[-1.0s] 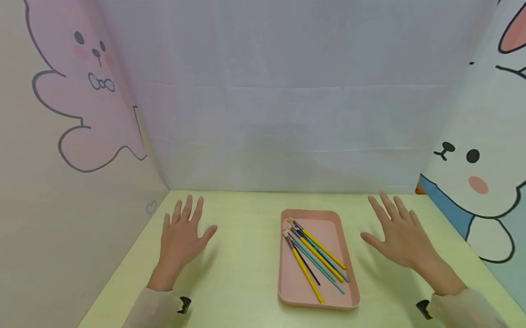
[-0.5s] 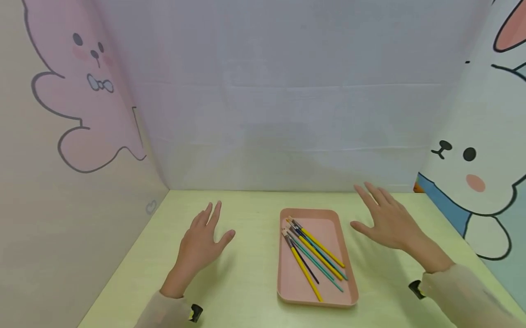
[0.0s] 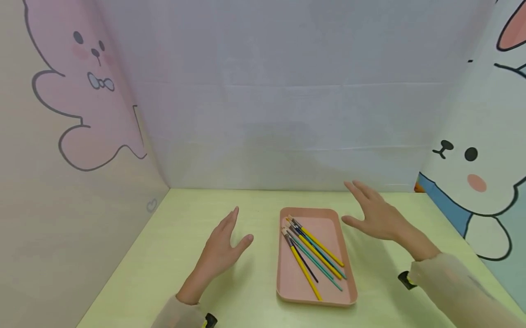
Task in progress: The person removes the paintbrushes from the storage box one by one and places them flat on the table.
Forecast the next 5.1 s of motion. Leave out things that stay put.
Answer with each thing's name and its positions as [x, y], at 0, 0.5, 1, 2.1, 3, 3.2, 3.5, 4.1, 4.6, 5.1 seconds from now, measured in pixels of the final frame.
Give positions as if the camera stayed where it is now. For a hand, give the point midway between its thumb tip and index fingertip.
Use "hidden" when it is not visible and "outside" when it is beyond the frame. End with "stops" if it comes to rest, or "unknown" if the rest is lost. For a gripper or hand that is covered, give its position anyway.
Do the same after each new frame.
left hand: [243, 221] [251, 225] [266, 241] [284, 265] [286, 271] stops
right hand: [342, 201] [330, 201] [320, 204] [311, 216] [307, 226] [307, 229] [307, 231] [308, 235] stops

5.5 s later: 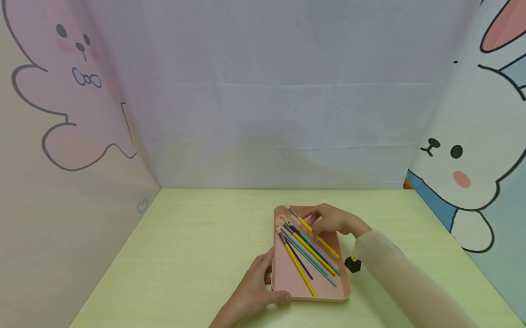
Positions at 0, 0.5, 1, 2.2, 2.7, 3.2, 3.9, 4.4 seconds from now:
yellow paintbrush: [315, 233] [330, 223] [349, 224] [358, 243] [357, 247] [354, 248] [351, 247] [351, 252]
right hand: [305, 227] [322, 216] [342, 216] [356, 235] stops

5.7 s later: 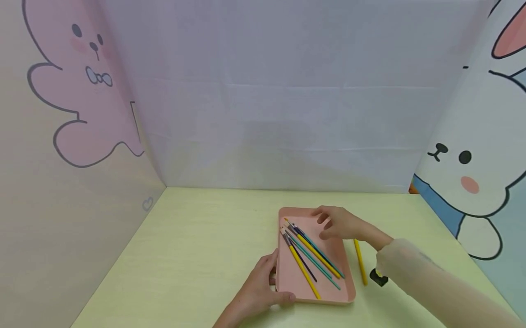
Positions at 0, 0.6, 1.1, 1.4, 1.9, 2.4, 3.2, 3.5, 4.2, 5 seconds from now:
teal paintbrush: [320, 251] [320, 251] [320, 251] [321, 252] [322, 253] [321, 247] [332, 237] [345, 237] [370, 243] [368, 253]
right hand: [314, 226] [310, 241] [311, 244] [311, 243] [313, 244] [311, 240] [326, 226] [339, 226] [365, 230] [364, 240]

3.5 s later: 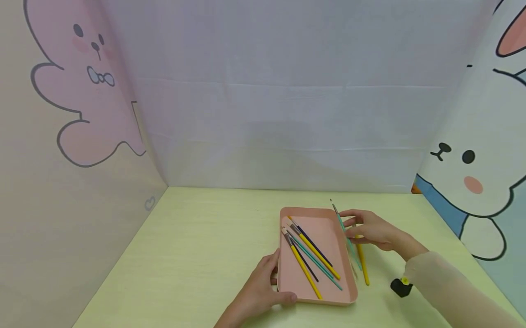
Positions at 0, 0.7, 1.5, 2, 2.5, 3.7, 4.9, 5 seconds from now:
teal paintbrush: [346, 234] [370, 241] [369, 251] [367, 253] [365, 253] [354, 238] stops
right hand: [340, 224] [366, 229] [365, 239] [363, 241] [362, 240] [317, 218] [302, 231] [302, 232]

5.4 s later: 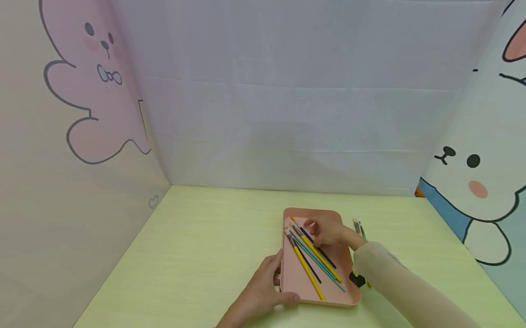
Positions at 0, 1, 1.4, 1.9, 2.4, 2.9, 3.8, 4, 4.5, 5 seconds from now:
dark blue paintbrush: [314, 242] [314, 239] [316, 233] [329, 226] [353, 227] [370, 234] [377, 252] stops
right hand: [308, 237] [308, 236] [310, 226] [323, 220] [347, 220] [367, 227] [374, 244] [374, 245] stops

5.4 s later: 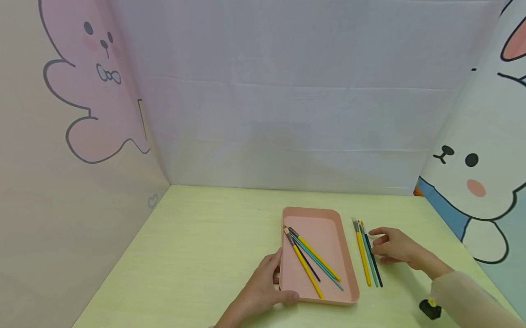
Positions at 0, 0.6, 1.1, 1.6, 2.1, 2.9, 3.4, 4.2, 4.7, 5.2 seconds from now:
yellow paintbrush: [314, 252] [314, 252] [314, 252] [314, 252] [314, 252] [313, 252] [313, 251] [315, 244] [329, 235] [354, 235]
right hand: [369, 241] [331, 223] [311, 224] [305, 233] [304, 239] [304, 245] [304, 246] [307, 237] [320, 224] [347, 224]

